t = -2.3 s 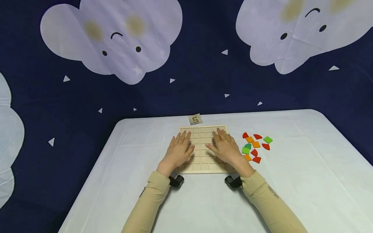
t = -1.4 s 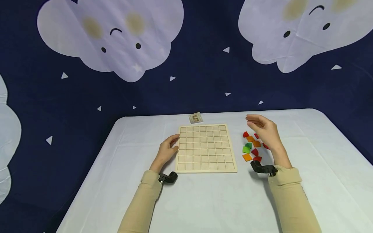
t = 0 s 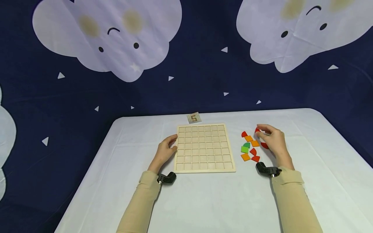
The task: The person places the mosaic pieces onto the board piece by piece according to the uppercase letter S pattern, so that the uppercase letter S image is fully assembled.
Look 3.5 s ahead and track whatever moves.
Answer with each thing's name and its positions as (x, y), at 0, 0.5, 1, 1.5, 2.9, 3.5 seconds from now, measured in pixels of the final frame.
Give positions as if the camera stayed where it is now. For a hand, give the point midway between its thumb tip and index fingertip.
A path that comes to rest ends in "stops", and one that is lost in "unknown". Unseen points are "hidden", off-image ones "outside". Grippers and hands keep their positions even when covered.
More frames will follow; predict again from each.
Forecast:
red quarter-circle mosaic piece: (257, 130) (239, 119) (216, 122) (208, 129) (207, 133) (208, 134)
right hand: (258, 128) (239, 117) (216, 121) (207, 128) (206, 132) (221, 114)

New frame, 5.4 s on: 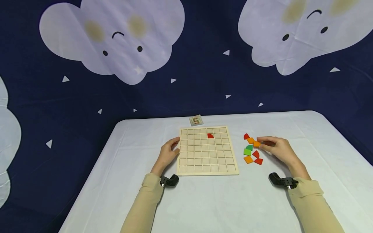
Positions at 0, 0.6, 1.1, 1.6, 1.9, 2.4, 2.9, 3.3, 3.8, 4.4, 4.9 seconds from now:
orange square mosaic piece: (256, 144) (247, 126) (220, 124) (207, 128) (206, 131) (204, 135) stops
right hand: (260, 142) (249, 125) (222, 122) (209, 127) (208, 130) (205, 133) (205, 134) (205, 132) (222, 115) (247, 122) (250, 132)

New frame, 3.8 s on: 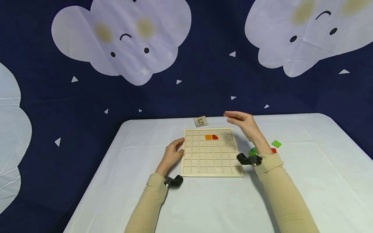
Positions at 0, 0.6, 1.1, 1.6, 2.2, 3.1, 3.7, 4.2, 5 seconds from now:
red quarter-circle mosaic piece: (251, 138) (251, 138) (251, 138) (251, 138) (251, 137) (235, 123) (213, 125) (205, 129) (201, 135)
right hand: (227, 116) (252, 124) (256, 134) (253, 136) (252, 135) (237, 121) (215, 123) (206, 128) (202, 133)

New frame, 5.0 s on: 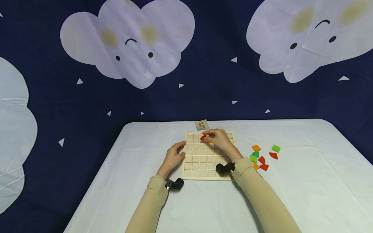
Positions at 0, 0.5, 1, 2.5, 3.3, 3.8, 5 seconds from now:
light green square mosaic piece: (276, 148) (276, 148) (276, 148) (276, 148) (276, 148) (276, 148) (272, 134)
right hand: (204, 136) (203, 139) (202, 139) (232, 120) (277, 131) (281, 140) (275, 133)

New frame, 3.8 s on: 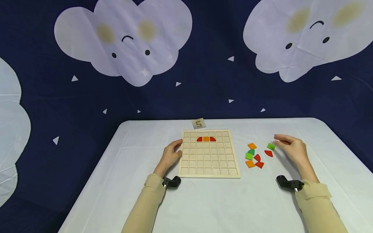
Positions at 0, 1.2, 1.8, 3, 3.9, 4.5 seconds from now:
light green square mosaic piece: (271, 146) (267, 133) (229, 131) (200, 139) (200, 144) (200, 145)
right hand: (276, 138) (270, 132) (232, 130) (201, 138) (200, 143) (210, 128)

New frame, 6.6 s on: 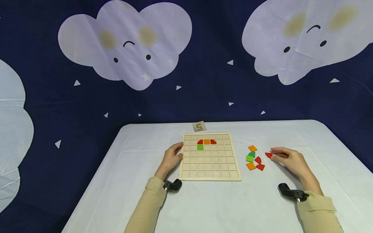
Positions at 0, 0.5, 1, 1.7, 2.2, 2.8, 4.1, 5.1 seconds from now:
red quarter-circle mosaic piece: (269, 155) (269, 155) (266, 142) (234, 134) (216, 136) (206, 140) (201, 152) (200, 153)
right hand: (273, 153) (272, 153) (269, 142) (237, 134) (219, 136) (208, 140) (201, 151) (201, 152)

